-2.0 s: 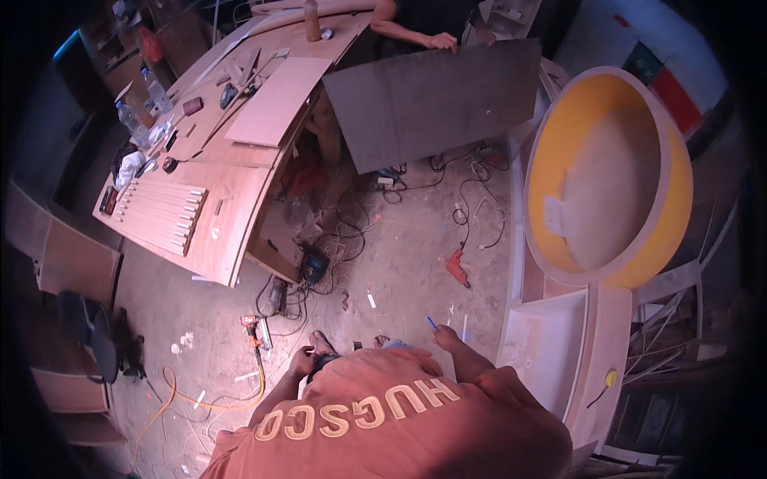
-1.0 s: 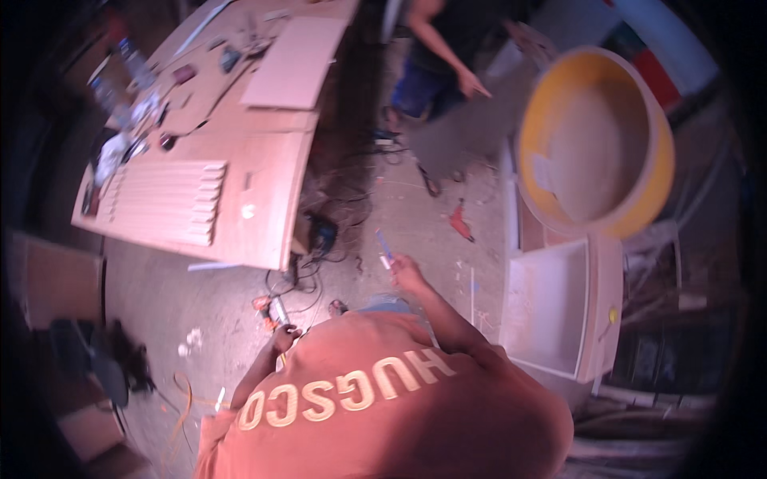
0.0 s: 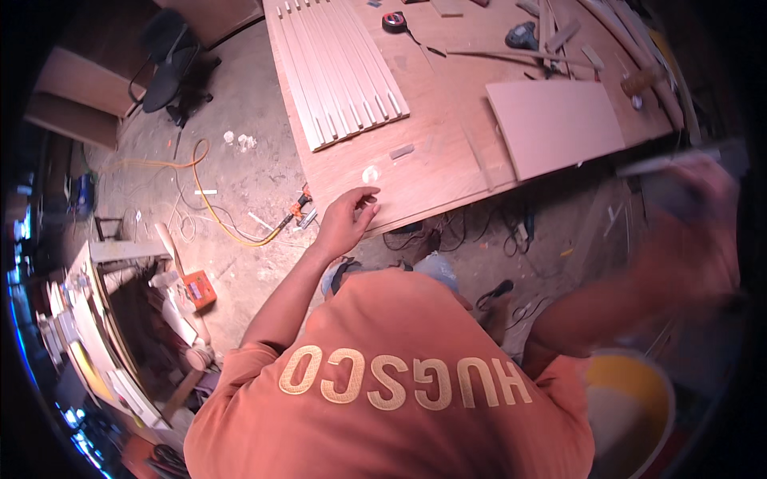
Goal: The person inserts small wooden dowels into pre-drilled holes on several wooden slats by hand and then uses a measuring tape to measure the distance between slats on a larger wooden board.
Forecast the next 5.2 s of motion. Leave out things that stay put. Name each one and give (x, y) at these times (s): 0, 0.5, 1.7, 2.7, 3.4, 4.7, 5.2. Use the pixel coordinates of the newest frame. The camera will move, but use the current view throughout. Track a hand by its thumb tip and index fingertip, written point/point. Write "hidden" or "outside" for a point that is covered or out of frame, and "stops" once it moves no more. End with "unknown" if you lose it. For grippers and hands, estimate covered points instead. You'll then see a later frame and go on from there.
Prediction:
blue pencil: (496, 188) (449, 100) (444, 108) stops
small tan wooden shim: hidden hidden hidden (442, 149) (435, 159) (393, 131) (404, 131)
left hand: (379, 205)/(377, 190) (356, 173)/(348, 158) (396, 122)/(394, 99) (394, 122)/(395, 96) (388, 125)/(382, 95) stops
right hand: (703, 185)/(701, 159) (451, 127)/(455, 117) (410, 118)/(410, 114) (443, 137)/(444, 128) (431, 155)/(437, 151) (391, 123)/(394, 118) (433, 164)/(434, 155)

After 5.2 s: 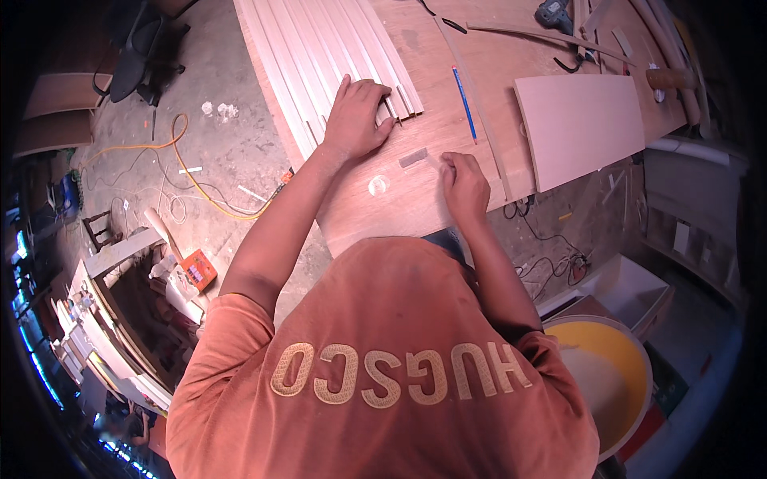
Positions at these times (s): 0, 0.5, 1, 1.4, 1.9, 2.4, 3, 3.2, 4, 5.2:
small gray-brown veneer piece: (413, 158) (413, 158) (412, 159) (411, 159) (410, 160) (415, 158) (419, 158) (414, 160) (327, 273) (374, 205)
small tan wooden shim: (435, 163) (437, 159) (386, 126) stops
left hand: (390, 119)/(387, 91) (389, 118)/(381, 76) (374, 125)/(376, 98) (374, 129)/(375, 100) (378, 127)/(374, 96) (370, 127)/(369, 87) (387, 183)/(390, 166) (388, 188)/(387, 167) (322, 262)/(334, 253) (261, 158)/(277, 155)
right hand: (447, 167)/(448, 157) (439, 163)/(447, 162) (397, 126)/(397, 120) (390, 126)/(391, 121) (423, 165)/(421, 154) (416, 161)/(424, 157) (422, 162)/(430, 154) (415, 164)/(424, 162) (333, 272)/(338, 263) (375, 212)/(376, 201)

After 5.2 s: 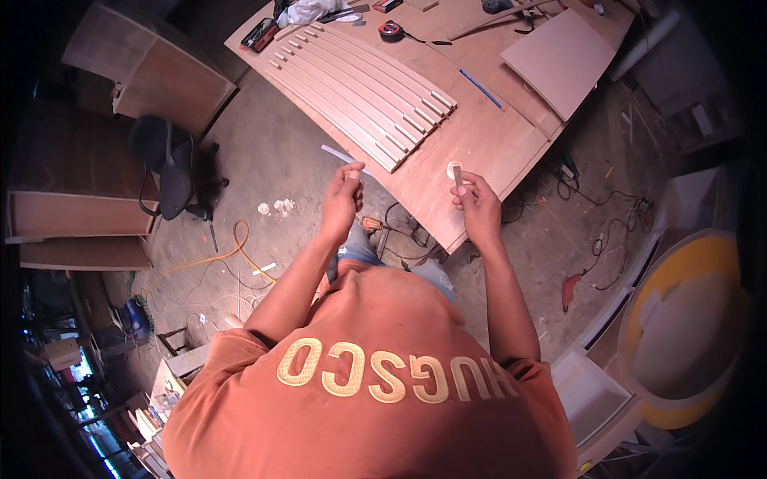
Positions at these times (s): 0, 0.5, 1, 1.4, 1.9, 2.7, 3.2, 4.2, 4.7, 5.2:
small gray-brown veneer piece: (458, 177) (448, 141) (436, 137) stops
left hand: (354, 171)/(365, 169) (389, 104)/(391, 95) (400, 117)/(403, 114) (401, 123)/(405, 119) (406, 124)/(407, 121) (401, 141)/(412, 142) (394, 140)/(401, 142) (378, 103)/(386, 99) (398, 143)/(410, 144) (381, 131)/(386, 125)
right hand: (461, 185)/(457, 180) (455, 151)/(456, 149) (443, 144)/(445, 143) (437, 144)/(439, 143) (434, 144)/(436, 143) (403, 155)/(413, 153) (418, 158)/(422, 162) (427, 152)/(431, 141) (402, 161)/(407, 158) (420, 161)/(422, 158)

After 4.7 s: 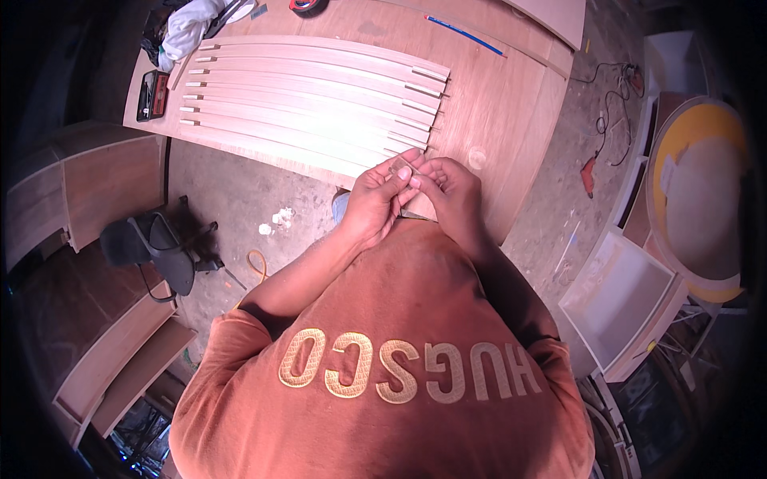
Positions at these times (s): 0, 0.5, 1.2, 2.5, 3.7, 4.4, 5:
long thin veneer strip: (482, 32) (482, 32) (482, 32) (482, 32) (482, 32) (487, 36) (488, 132)
short brown veneer offcut: hidden hidden hidden (508, 139) (503, 154) stops
left hand: (405, 164)/(417, 153) (370, 146)/(371, 135) (373, 144)/(374, 139) (461, 164)/(458, 144) (374, 184)/(369, 161) (378, 179)/(367, 144) (459, 114)/(450, 87)
right hand: (415, 178)/(419, 171) (433, 163)/(433, 157) (428, 168)/(428, 161) (505, 155)/(505, 153) (422, 183)/(420, 176) (540, 63)/(543, 54) (559, 209)/(560, 202)

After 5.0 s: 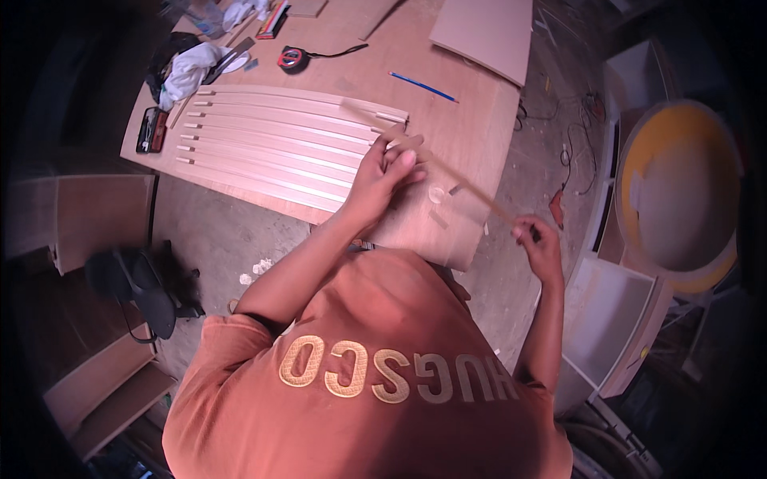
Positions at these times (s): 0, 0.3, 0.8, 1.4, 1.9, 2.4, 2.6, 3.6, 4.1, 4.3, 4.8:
long thin veneer strip: (441, 165) (473, 239) (529, 270) (488, 219) (451, 218) (442, 210) (442, 199) (423, 216) (420, 247) (419, 247) (485, 280)
left hand: (412, 150)/(407, 130) (484, 221)/(489, 221) (463, 188)/(457, 174) (465, 180)/(463, 177) (431, 174)/(433, 165) (437, 193)/(435, 178) (436, 199)/(433, 181) (410, 210)/(402, 199) (411, 235)/(418, 232) (407, 236)/(414, 234) (400, 239)/(406, 239)
right hand: (516, 229)/(517, 223) (475, 261)/(481, 242) (520, 281)/(522, 275) (483, 235)/(485, 219) (453, 224)/(452, 210) (444, 211)/(440, 208) (441, 206)/(436, 205) (432, 218)/(428, 207) (427, 249)/(430, 245) (422, 247)/(426, 243) (411, 245)/(420, 240)

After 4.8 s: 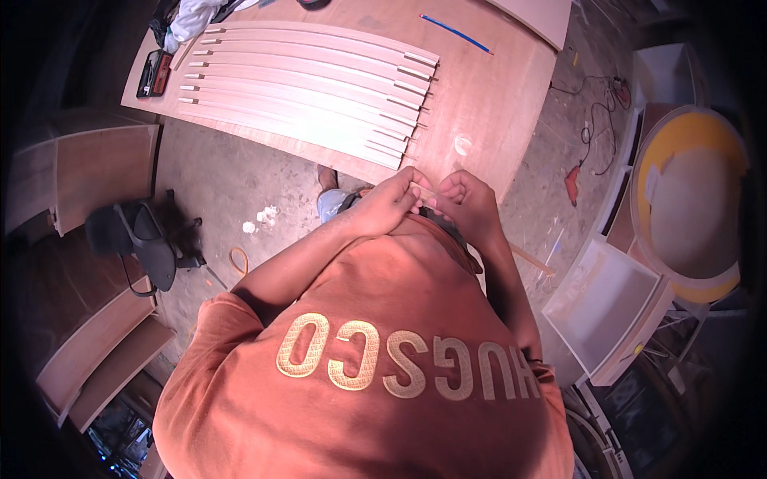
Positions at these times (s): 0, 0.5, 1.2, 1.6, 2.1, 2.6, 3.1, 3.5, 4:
long thin veneer strip: (508, 244) (507, 238) (501, 234) (499, 237) (427, 171) (505, 236) (503, 225) (503, 231) (493, 239)
left hand: (421, 190)/(426, 190) (418, 183)/(421, 186) (417, 188)/(413, 183) (418, 190)/(412, 181) (411, 171)/(409, 164) (418, 182)/(420, 183) (417, 190)/(415, 181) stops
right hand: (432, 197)/(441, 193) (436, 197)/(439, 198) (431, 195)/(431, 192) (427, 193)/(428, 192) (439, 180)/(435, 171) (426, 187)/(436, 172) (428, 191)/(429, 191) (431, 193)/(432, 194) (433, 190)/(436, 196)

